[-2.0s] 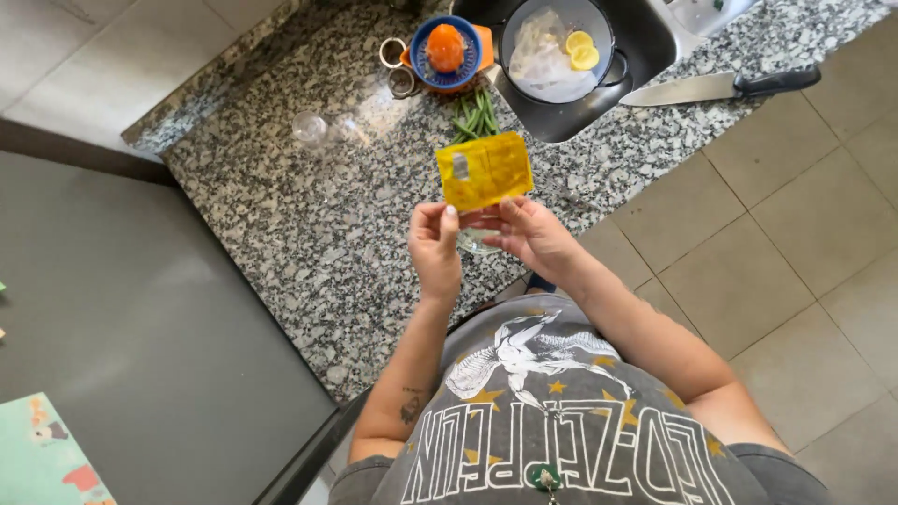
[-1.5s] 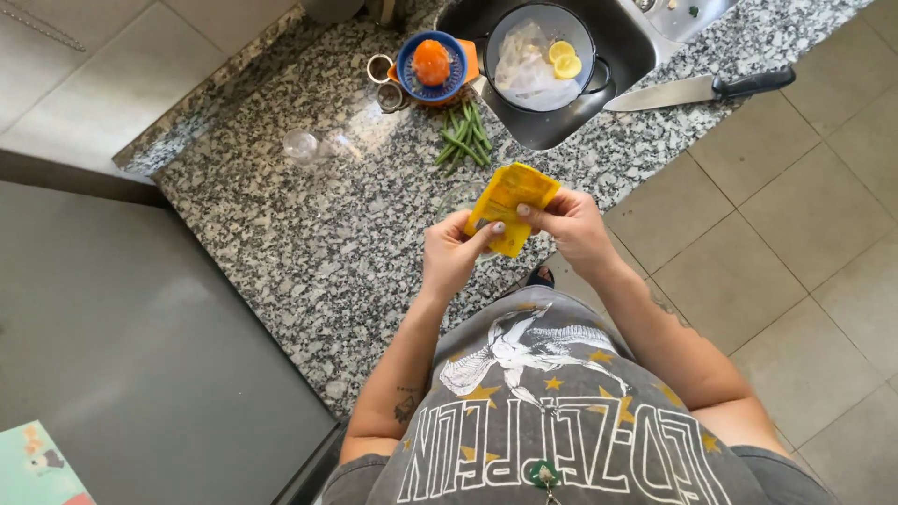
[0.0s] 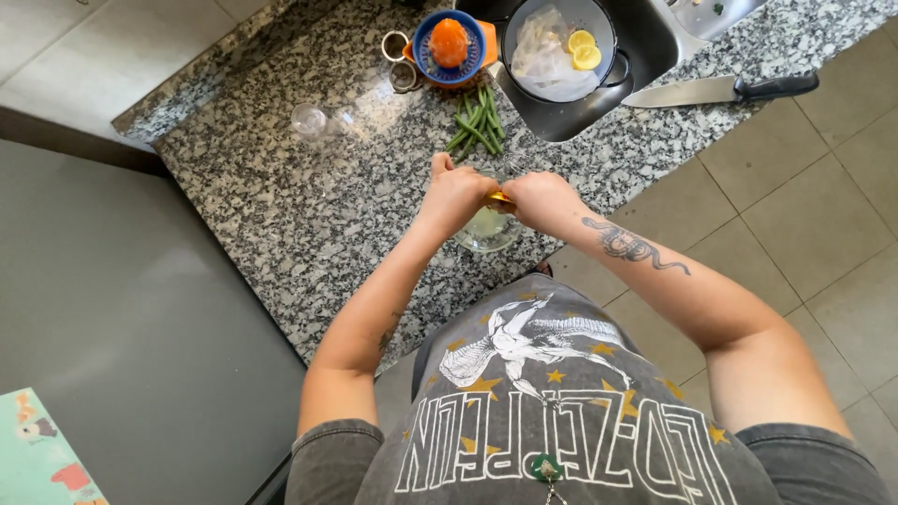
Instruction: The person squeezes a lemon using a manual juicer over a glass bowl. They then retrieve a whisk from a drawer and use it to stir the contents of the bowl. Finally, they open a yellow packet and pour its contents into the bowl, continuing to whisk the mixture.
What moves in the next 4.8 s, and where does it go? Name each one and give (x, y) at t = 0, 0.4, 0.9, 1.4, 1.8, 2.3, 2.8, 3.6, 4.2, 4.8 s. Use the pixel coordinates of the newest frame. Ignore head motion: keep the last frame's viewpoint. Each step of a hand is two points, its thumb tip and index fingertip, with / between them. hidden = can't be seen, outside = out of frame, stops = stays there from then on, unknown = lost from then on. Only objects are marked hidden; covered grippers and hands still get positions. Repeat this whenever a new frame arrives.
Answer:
yellow packet: (497, 199) (496, 202) (499, 202) (499, 203) (500, 204) (502, 202) (505, 199) (504, 201) (516, 208) (527, 185)
left hand: (498, 200)/(487, 199) (498, 202)/(489, 198) (488, 204)/(488, 195) (490, 203)/(487, 195) (493, 198)/(484, 198) (504, 195)/(492, 198) (497, 197)/(495, 194) (494, 200)/(489, 195) (453, 207)/(459, 180) (514, 220)/(507, 213)
right hand: (510, 206)/(516, 204) (509, 206)/(515, 204) (512, 207)/(515, 205) (512, 208)/(513, 205) (515, 209)/(514, 203) (521, 203)/(519, 203) (523, 201)/(518, 197) (516, 203)/(513, 201) (531, 196)/(528, 194) (519, 193)/(516, 182)

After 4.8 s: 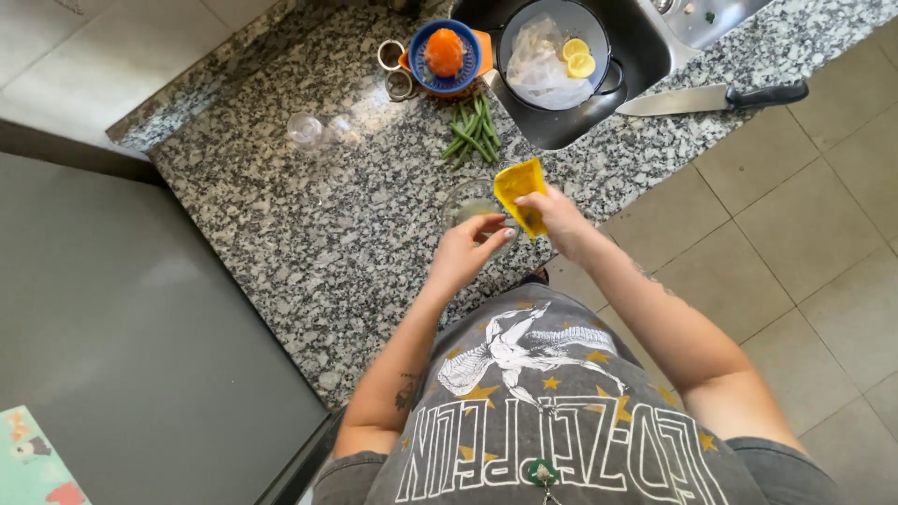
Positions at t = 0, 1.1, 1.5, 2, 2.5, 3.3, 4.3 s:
yellow packet: (523, 195) (390, 195) stops
small glass bowl: (477, 209) (499, 208) (486, 206) (475, 209) (483, 202) stops
metal whisk: hidden (552, 199) (517, 221) (514, 227) (512, 219) stops
left hand: (511, 230)/(504, 223) (470, 260)/(461, 187) (498, 253)/(458, 182) (497, 252)/(457, 183) stops
right hand: (516, 203)/(512, 192) (581, 220)/(579, 205) (537, 234)/(541, 226) (533, 237)/(541, 232) (535, 236)/(533, 226) stops

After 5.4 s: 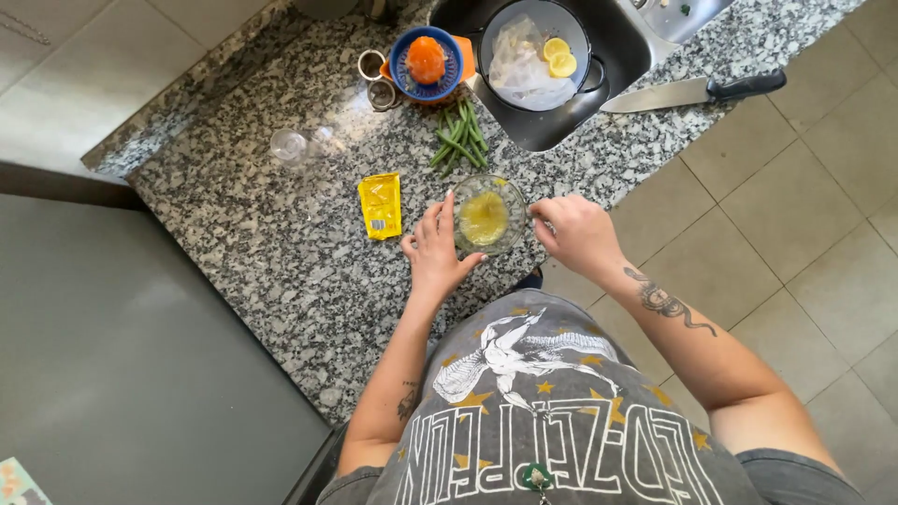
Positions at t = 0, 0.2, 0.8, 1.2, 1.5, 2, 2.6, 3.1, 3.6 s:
small glass bowl: (487, 215) (488, 215) (490, 210) (499, 191) (500, 177) (499, 157) stops
metal whisk: (511, 212) (510, 212) (513, 211) (521, 197) (519, 186) (520, 166) (520, 161) (546, 162) (554, 147)
left hand: (484, 254)/(451, 192) (484, 254)/(451, 191) (486, 251)/(453, 190) (503, 231)/(462, 168) (509, 215)/(464, 154) (508, 199)/(459, 136) (508, 194)/(457, 134) (495, 190)/(445, 137) (457, 147)/(481, 98)
right hand: (532, 229)/(532, 219) (531, 227)/(529, 219) (535, 226)/(534, 218) (540, 209)/(541, 203) (540, 199)/(539, 190) (542, 175)/(538, 166) (543, 167)/(541, 157) (570, 178)/(563, 164) (604, 185)/(593, 170)

